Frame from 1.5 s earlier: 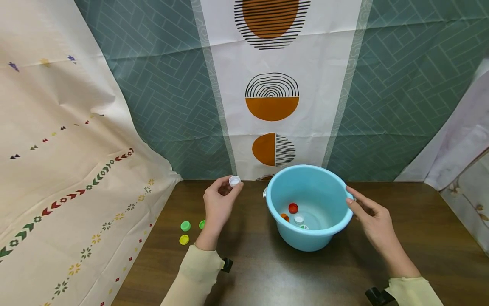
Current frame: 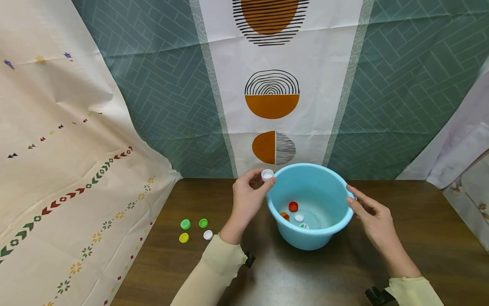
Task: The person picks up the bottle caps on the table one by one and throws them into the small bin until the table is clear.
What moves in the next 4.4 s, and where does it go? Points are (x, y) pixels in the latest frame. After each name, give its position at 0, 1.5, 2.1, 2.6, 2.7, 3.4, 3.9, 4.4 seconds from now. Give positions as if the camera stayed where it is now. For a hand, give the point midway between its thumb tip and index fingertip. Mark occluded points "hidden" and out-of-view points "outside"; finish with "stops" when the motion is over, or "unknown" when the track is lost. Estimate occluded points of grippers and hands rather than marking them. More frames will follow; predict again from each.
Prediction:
white bottle cap: (267, 174) (301, 176) (308, 176) (309, 177) (309, 178) hidden hidden hidden
left hand: (269, 175) (304, 178) (311, 179) (312, 179) (312, 177) (306, 176) (275, 177) (221, 197)

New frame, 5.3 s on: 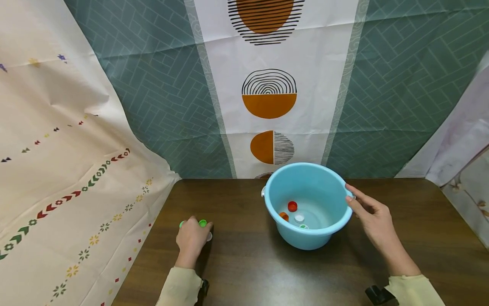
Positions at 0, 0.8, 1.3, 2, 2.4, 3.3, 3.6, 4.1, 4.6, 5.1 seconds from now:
lime green bottle cap: (202, 223) (203, 223) (205, 220) (215, 205) (217, 199) (223, 190) (226, 188) (234, 182) (244, 178) (255, 176)
left hand: (202, 224) (202, 228) (204, 224) (214, 206) (218, 200) (224, 190) (228, 188) (236, 183) (246, 179) (258, 177)

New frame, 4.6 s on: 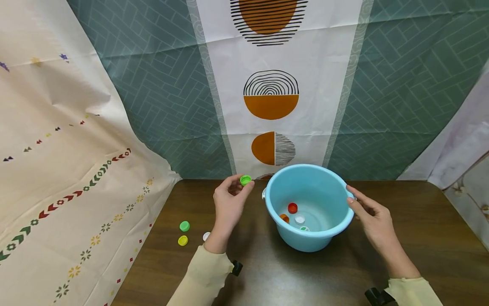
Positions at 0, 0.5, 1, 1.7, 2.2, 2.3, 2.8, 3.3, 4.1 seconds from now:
lime green bottle cap: (245, 179) (258, 177) (269, 176) (278, 176) (285, 177) (287, 177) (291, 177) (296, 224) (296, 224)
left hand: (247, 180) (259, 178) (270, 177) (280, 177) (288, 177) (289, 177) (293, 178) (295, 176) (259, 184)

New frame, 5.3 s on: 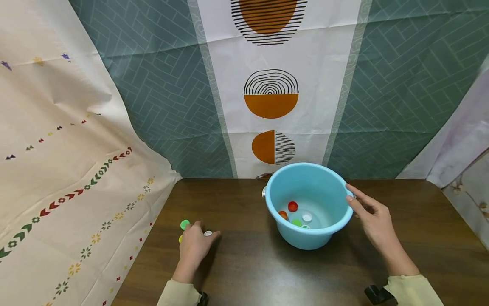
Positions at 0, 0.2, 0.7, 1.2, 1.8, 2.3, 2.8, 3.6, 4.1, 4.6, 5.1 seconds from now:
white bottle cap: (208, 233) (208, 233) (208, 233) (209, 231) (211, 228) (216, 218) (219, 210) (221, 197) (228, 189) (238, 181) (248, 177)
left hand: (208, 229) (207, 232) (207, 235) (208, 236) (210, 230) (213, 220) (219, 211) (222, 197) (228, 189) (238, 182) (249, 178)

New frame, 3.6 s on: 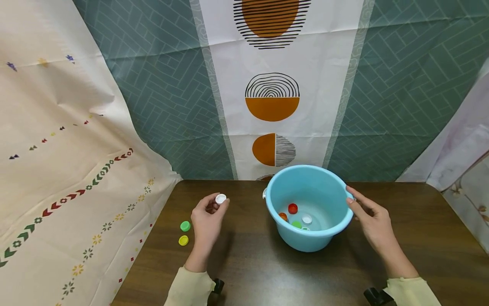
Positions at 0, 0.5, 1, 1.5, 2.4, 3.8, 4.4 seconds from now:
white bottle cap: (220, 199) (227, 190) (237, 183) (248, 179) (264, 175) (272, 173) (281, 176)
left hand: (222, 199) (227, 191) (238, 184) (249, 180) (266, 176) (276, 176) (284, 177)

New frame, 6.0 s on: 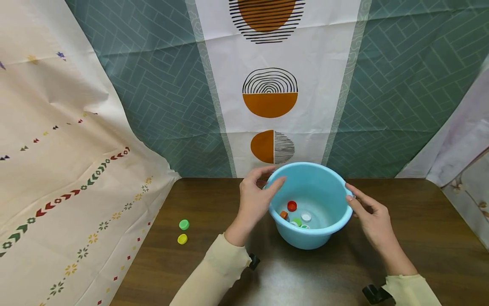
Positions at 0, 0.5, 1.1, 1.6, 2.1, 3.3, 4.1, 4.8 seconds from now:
mint green bottle cap: (184, 224) (184, 224) (184, 224) (184, 224) (189, 223) (195, 205) (206, 193) (210, 191)
left hand: (278, 173) (240, 184) (192, 213) (187, 227) (185, 230) (195, 206) (207, 194) (213, 191)

